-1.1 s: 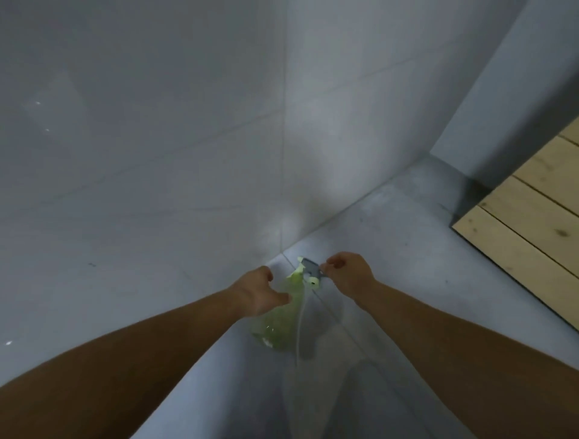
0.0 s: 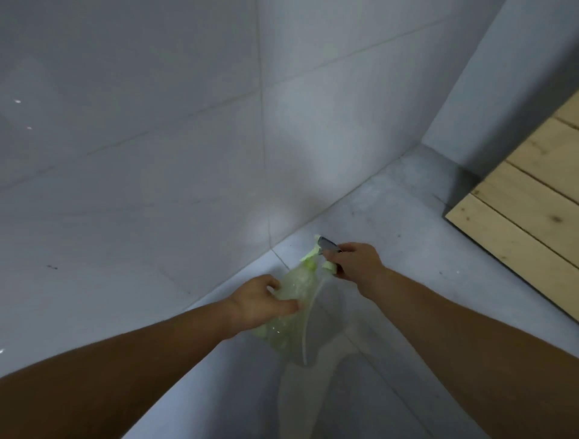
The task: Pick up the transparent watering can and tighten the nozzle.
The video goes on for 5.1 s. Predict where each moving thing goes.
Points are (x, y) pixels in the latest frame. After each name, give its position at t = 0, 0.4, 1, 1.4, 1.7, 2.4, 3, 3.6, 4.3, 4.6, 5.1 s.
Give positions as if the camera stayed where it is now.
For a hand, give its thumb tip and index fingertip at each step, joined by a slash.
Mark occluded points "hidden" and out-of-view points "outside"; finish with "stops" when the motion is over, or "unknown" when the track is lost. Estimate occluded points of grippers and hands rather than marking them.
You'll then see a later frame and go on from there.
transparent yellow-green spray bottle body: (289, 306) (388, 266) outside outside hidden hidden hidden hidden hidden hidden hidden
gray and pale green trigger nozzle: (328, 249) outside hidden hidden hidden outside hidden hidden hidden hidden hidden
left hand: (304, 302)/(285, 290) (407, 271)/(372, 232) outside outside outside outside unknown
right hand: (322, 254)/(329, 255) (577, 122)/outside unknown

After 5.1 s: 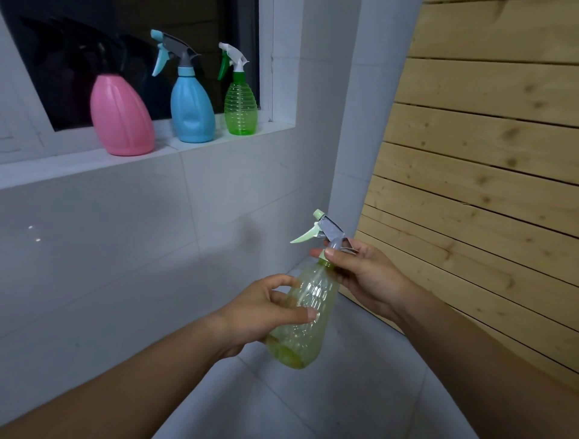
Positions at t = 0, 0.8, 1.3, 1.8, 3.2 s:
transparent yellow-green spray bottle body: (306, 315) (303, 310) (300, 302) (215, 202) (12, 114)
gray and pale green trigger nozzle: (328, 231) (328, 223) (331, 218) (196, 101) outside
left hand: (316, 316)/(311, 291) (317, 299)/(314, 289) (322, 293)/(310, 280) (209, 197)/(215, 181) (2, 101)/outside
right hand: (325, 252)/(319, 243) (324, 243)/(320, 235) (326, 238)/(324, 231) (223, 204)/(219, 170) (30, 124)/(17, 85)

